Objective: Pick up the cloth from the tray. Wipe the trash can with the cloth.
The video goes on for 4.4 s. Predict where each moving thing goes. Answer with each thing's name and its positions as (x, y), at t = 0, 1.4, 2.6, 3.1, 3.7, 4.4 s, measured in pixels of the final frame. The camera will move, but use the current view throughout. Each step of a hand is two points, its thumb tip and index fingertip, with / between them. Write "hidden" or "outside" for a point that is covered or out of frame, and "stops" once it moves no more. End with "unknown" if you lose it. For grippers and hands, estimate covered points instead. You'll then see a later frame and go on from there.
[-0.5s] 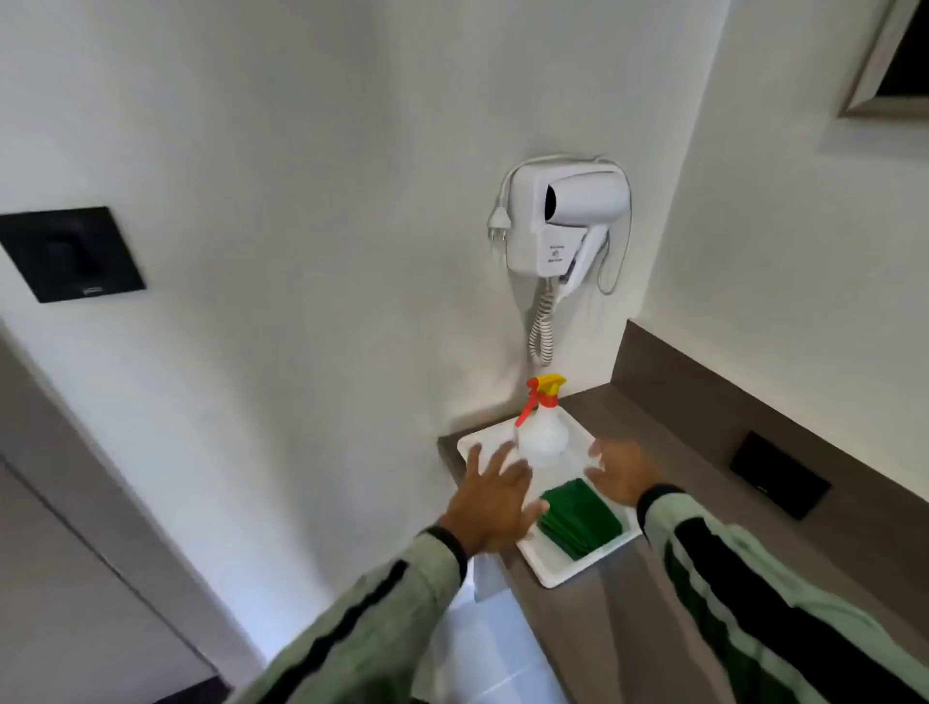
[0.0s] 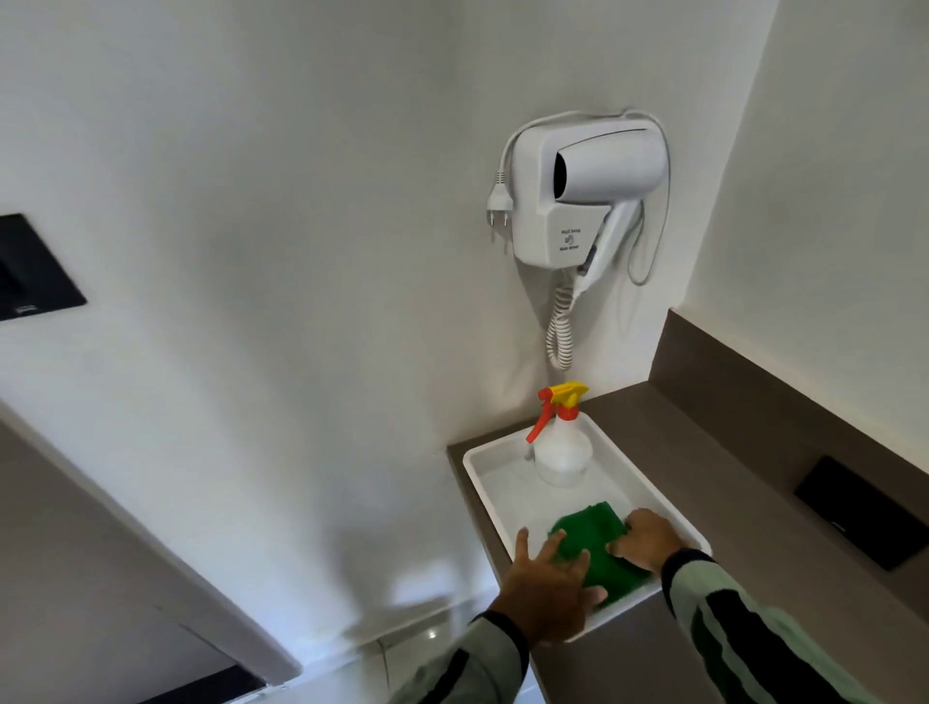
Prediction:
green cloth: (597, 549) outside outside outside outside outside
left hand: (597, 587)/(580, 551) outside outside outside outside outside/(342, 676)
right hand: (610, 549)/(622, 541) outside outside outside outside outside/(418, 703)

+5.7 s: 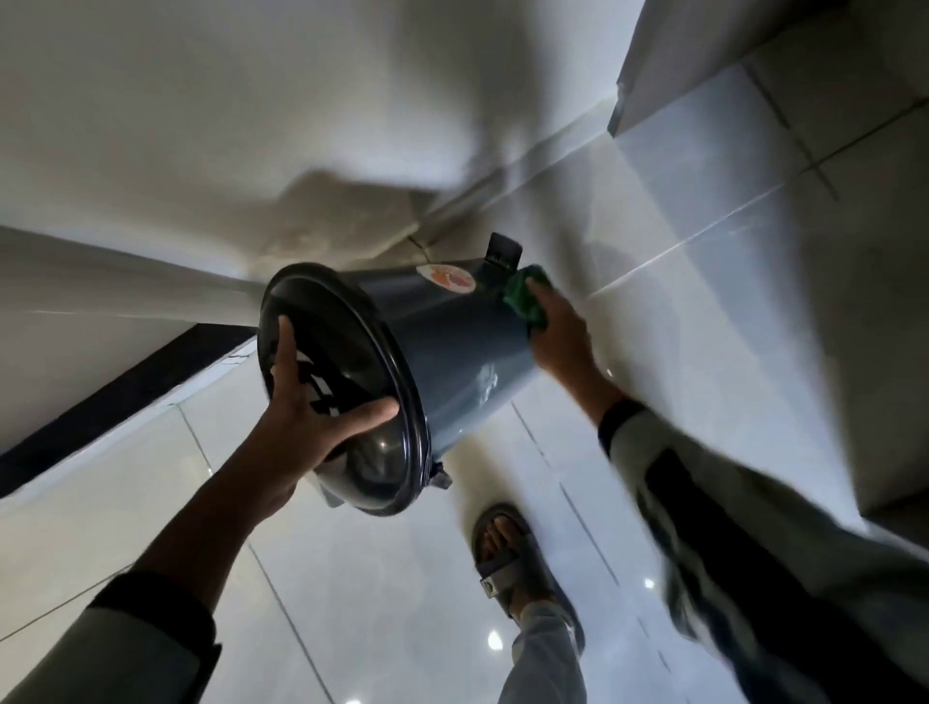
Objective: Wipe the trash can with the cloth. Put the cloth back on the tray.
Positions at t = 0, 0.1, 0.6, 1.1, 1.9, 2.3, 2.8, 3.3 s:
green cloth: (525, 293) (528, 286) (515, 311) (422, 348) (415, 285) (550, 341) (698, 381) hidden
black pedal trash can: (401, 370) (399, 365) (397, 356) (382, 340) (390, 336) (417, 352) (511, 347) hidden
left hand: (403, 421)/(294, 304) (402, 403)/(289, 302) (400, 382)/(279, 301) (365, 328)/(279, 285) (407, 332)/(286, 267) (461, 409)/(347, 280) (618, 385)/(545, 319) unknown
right hand: (537, 323)/(530, 279) (543, 320)/(534, 273) (529, 350)/(519, 296) (453, 401)/(423, 329) (449, 335)/(425, 260) (548, 365)/(559, 318) (693, 394)/(717, 367) unknown

